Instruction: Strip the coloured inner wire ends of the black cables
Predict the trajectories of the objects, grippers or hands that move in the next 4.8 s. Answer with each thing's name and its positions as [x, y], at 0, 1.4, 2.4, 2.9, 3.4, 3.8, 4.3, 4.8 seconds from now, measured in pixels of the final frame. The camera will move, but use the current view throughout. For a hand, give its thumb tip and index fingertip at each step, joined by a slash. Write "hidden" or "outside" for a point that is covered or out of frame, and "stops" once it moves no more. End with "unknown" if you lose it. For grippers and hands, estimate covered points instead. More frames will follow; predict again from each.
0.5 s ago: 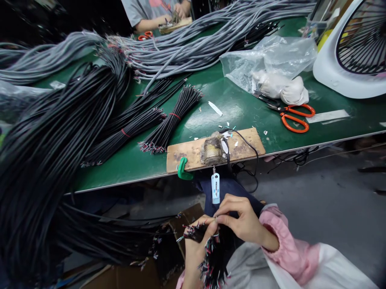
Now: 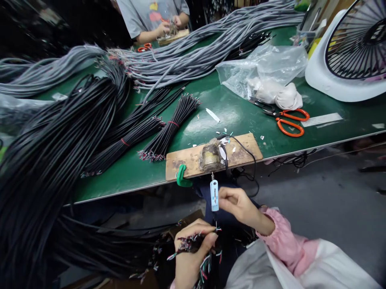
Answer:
bunch of black cables with coloured wire ends: [203, 255] [205, 249] [202, 255] [209, 259] [207, 252] [212, 241] [210, 253] [209, 252]
left hand: [217, 230]/[218, 235] [218, 224]/[218, 233] [213, 230]/[214, 238] [215, 227]/[212, 220] [216, 228]/[219, 228] [221, 218]/[224, 218] [220, 229]/[223, 233] [218, 226]/[222, 228]
right hand: [218, 203]/[217, 210] [220, 216]/[214, 217] [218, 216]/[214, 220] [216, 224]/[216, 227] [214, 181]/[205, 198] [215, 181]/[203, 202] [219, 215]/[213, 221] [219, 183]/[206, 203]

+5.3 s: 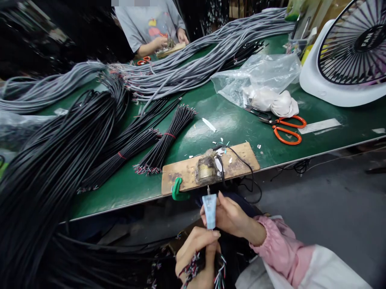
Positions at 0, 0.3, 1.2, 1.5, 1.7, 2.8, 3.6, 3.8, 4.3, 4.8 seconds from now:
bunch of black cables with coloured wire ends: [206, 267] [207, 277] [204, 281] [203, 279] [204, 279] [199, 282] [207, 264] [206, 264] [206, 275] [210, 283]
left hand: [216, 237]/[220, 238] [218, 245]/[222, 248] [213, 248]/[210, 264] [212, 246]/[209, 260] [213, 246]/[210, 260] [210, 250]/[212, 260] [215, 234]/[219, 243] [216, 233]/[218, 242] [216, 245]/[218, 253] [220, 245]/[221, 244]
right hand: [219, 190]/[205, 218] [221, 215]/[214, 220] [210, 239]/[215, 245] [211, 239]/[214, 244] [210, 241]/[209, 242] [213, 197]/[216, 215] [209, 197]/[199, 221] [209, 197]/[200, 221] [216, 213]/[214, 227] [206, 255]/[203, 247]

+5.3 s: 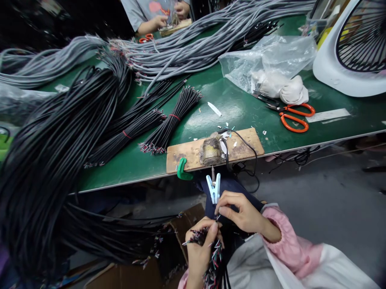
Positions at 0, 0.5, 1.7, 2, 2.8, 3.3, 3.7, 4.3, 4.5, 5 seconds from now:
bunch of black cables with coloured wire ends: [209, 251] [210, 249] [208, 247] [204, 248] [201, 232] [201, 240] [204, 247] [210, 248] [209, 250] [201, 249]
left hand: [218, 221]/[220, 233] [217, 219]/[218, 224] [221, 223]/[223, 232] [220, 226]/[221, 230] [218, 207]/[216, 215] [218, 214]/[216, 224] [218, 220]/[218, 227] [222, 222]/[222, 238] [221, 224]/[224, 234] [213, 222]/[215, 232]
right hand: [217, 212]/[215, 216] [224, 215]/[219, 217] [219, 221]/[221, 226] [220, 214]/[221, 218] [215, 179]/[213, 193] [220, 202]/[220, 208] [221, 214]/[221, 220] [217, 220]/[231, 228] [221, 217]/[230, 231] [220, 216]/[219, 223]

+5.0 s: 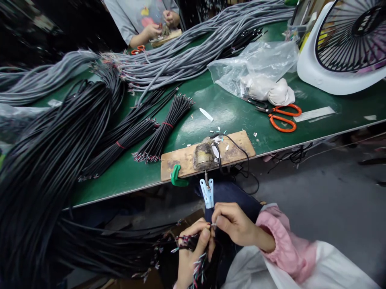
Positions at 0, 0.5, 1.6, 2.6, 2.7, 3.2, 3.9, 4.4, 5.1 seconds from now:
bunch of black cables with coloured wire ends: [198, 254] [196, 254] [207, 246] [200, 255] [204, 256] [204, 257] [204, 251] [200, 241] [194, 234]
left hand: [209, 226]/[212, 237] [210, 227]/[213, 236] [209, 218]/[213, 219] [215, 227]/[218, 228] [217, 227]/[217, 223] [212, 225]/[214, 231] [212, 223]/[215, 234] [216, 223]/[216, 228] [213, 214]/[212, 219]
right hand: [215, 219]/[215, 227] [212, 220]/[207, 223] [212, 181]/[198, 193] [211, 215]/[210, 215] [207, 224]/[207, 223] [211, 218]/[212, 224] [208, 220]/[211, 222] [212, 203]/[210, 207] [209, 179]/[202, 195]

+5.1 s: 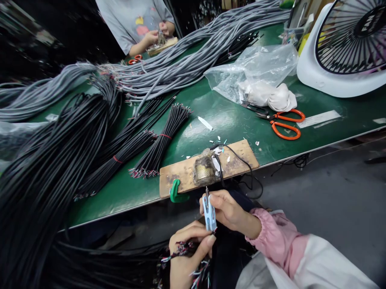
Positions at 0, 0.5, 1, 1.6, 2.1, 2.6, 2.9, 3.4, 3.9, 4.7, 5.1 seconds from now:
bunch of black cables with coloured wire ends: [195, 261] [194, 264] [198, 278] [211, 281] [207, 286] outside [207, 286] [211, 286] [203, 279] [198, 261] [202, 272]
left hand: [216, 234]/[215, 241] [213, 236]/[213, 241] [215, 246]/[216, 261] [222, 245]/[219, 250] [213, 252]/[218, 260] [215, 251]/[219, 261] [213, 250]/[217, 260] [220, 252]/[220, 268] [218, 245]/[221, 251] [214, 233]/[215, 238] [217, 243]/[219, 249]
right hand: [209, 196]/[203, 213] [217, 236]/[208, 228] [218, 259]/[218, 248] [213, 240]/[214, 246] [220, 242]/[219, 249] [218, 242]/[215, 248] [219, 242]/[215, 246] [214, 244]/[217, 253] [212, 232]/[216, 233] [215, 196]/[203, 217] [218, 222]/[216, 231]

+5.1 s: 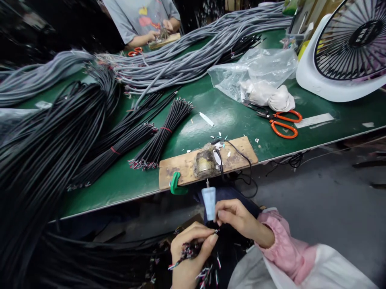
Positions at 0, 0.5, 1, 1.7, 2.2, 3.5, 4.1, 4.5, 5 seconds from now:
bunch of black cables with coloured wire ends: [201, 261] [203, 276] [212, 272] [209, 276] [198, 269] [197, 261] [200, 273] [199, 274] [205, 276]
left hand: [216, 233]/[217, 239] [217, 239]/[219, 251] [225, 242]/[220, 246] [217, 244]/[218, 255] [212, 240]/[212, 244] [212, 232]/[211, 238] [212, 244]/[215, 250] [208, 238]/[214, 252] [218, 241]/[216, 244]
right hand: [217, 213]/[214, 223] [219, 237]/[220, 240] [209, 240]/[210, 246] [214, 238]/[214, 238] [209, 195]/[215, 206] [219, 203]/[220, 215] [216, 237]/[212, 235] [217, 240]/[218, 245] [210, 231]/[213, 239]

